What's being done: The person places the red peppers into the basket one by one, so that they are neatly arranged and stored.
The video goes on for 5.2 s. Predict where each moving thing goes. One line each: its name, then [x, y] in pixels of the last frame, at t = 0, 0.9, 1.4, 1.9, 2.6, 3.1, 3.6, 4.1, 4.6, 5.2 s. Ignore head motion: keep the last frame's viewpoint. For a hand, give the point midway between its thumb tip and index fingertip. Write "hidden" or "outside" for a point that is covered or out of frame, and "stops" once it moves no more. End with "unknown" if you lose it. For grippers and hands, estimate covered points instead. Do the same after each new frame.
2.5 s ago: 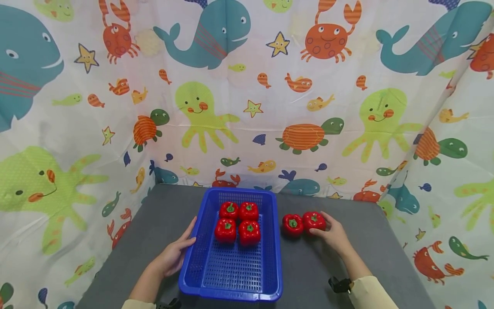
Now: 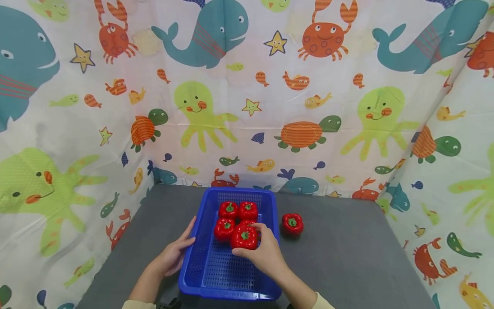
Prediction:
red bell pepper: [245, 238] [222, 256] stops
red bell pepper: [292, 224] [292, 224] [292, 224] [292, 224] [292, 224] [292, 223] [293, 222] [294, 215] [283, 211] [255, 234]
right hand: [245, 235] [223, 255] [226, 252] [242, 244] [295, 211] [294, 219] [297, 219] [298, 212] [287, 209] [260, 231]

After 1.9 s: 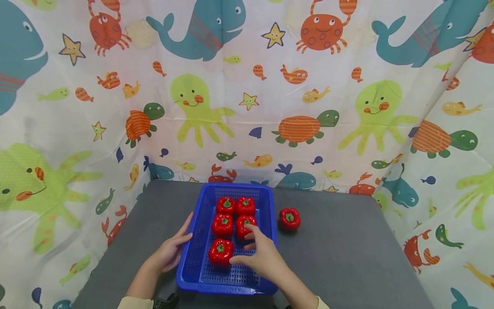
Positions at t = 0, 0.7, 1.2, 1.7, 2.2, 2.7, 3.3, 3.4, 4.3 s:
red bell pepper: [289, 220] [289, 220] [289, 219] [291, 218] [292, 211] [281, 207] [253, 230] [251, 237] [244, 251]
right hand: [239, 240] [293, 207] [292, 214] [295, 215] [296, 208] [285, 205] [258, 228] [254, 233] [246, 253]

